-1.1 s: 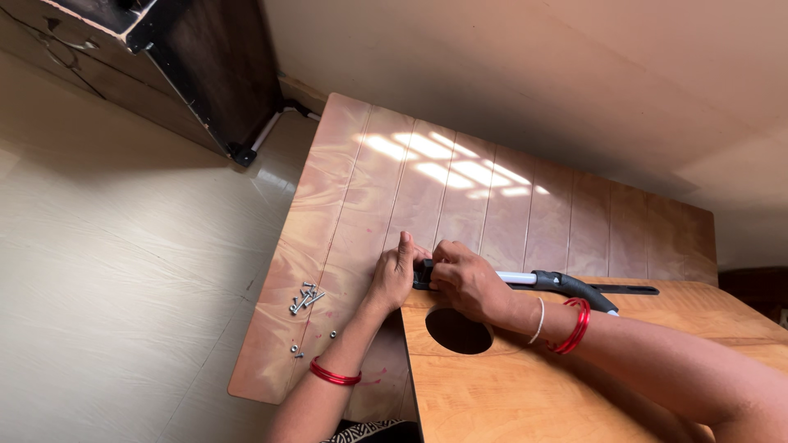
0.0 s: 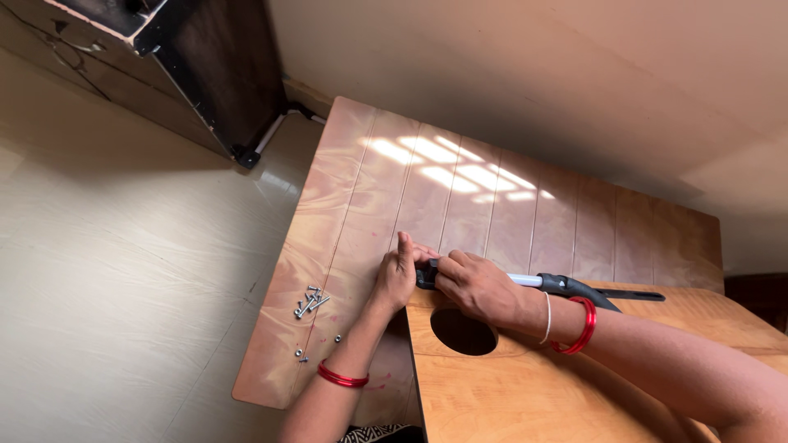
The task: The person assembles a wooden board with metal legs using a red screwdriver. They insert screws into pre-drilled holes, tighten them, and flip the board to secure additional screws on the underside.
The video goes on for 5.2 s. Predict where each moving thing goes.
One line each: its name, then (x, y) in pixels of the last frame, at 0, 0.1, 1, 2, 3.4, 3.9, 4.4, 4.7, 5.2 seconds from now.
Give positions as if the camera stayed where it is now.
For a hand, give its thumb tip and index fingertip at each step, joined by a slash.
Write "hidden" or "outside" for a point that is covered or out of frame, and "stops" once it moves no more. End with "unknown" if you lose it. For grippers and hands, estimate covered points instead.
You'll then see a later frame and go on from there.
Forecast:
wooden board with folding metal leg: (593, 390) (593, 389) (592, 391) (590, 326) (583, 311) stops
left hand: (401, 234)/(430, 264) (402, 234)/(429, 267) (409, 237)/(429, 254) (428, 256)/(425, 225) (456, 207)/(446, 203) (451, 203)/(443, 208) (451, 213)/(442, 220) (452, 210)/(445, 217) (464, 185)/(464, 197)
right hand: (446, 297)/(446, 287) (446, 296)/(447, 287) (432, 283)/(441, 259) (482, 204)/(479, 187) (463, 195)/(457, 167) (465, 199)/(451, 177) (462, 202)/(454, 178) (464, 210)/(461, 193) (469, 196)/(468, 186)

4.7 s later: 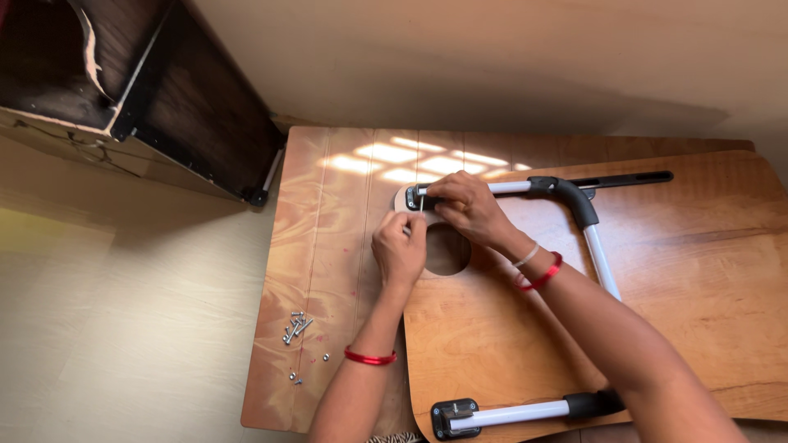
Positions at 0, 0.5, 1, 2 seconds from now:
thin silver screw: (422, 204) (423, 195) (423, 187) (435, 195)
left hand: (421, 214)/(418, 222) (424, 186)/(432, 196) (424, 192)/(415, 191) (426, 226)/(416, 208)
right hand: (438, 208)/(429, 193) (432, 195)/(426, 186) (435, 177)/(432, 175) (440, 187)/(440, 187)

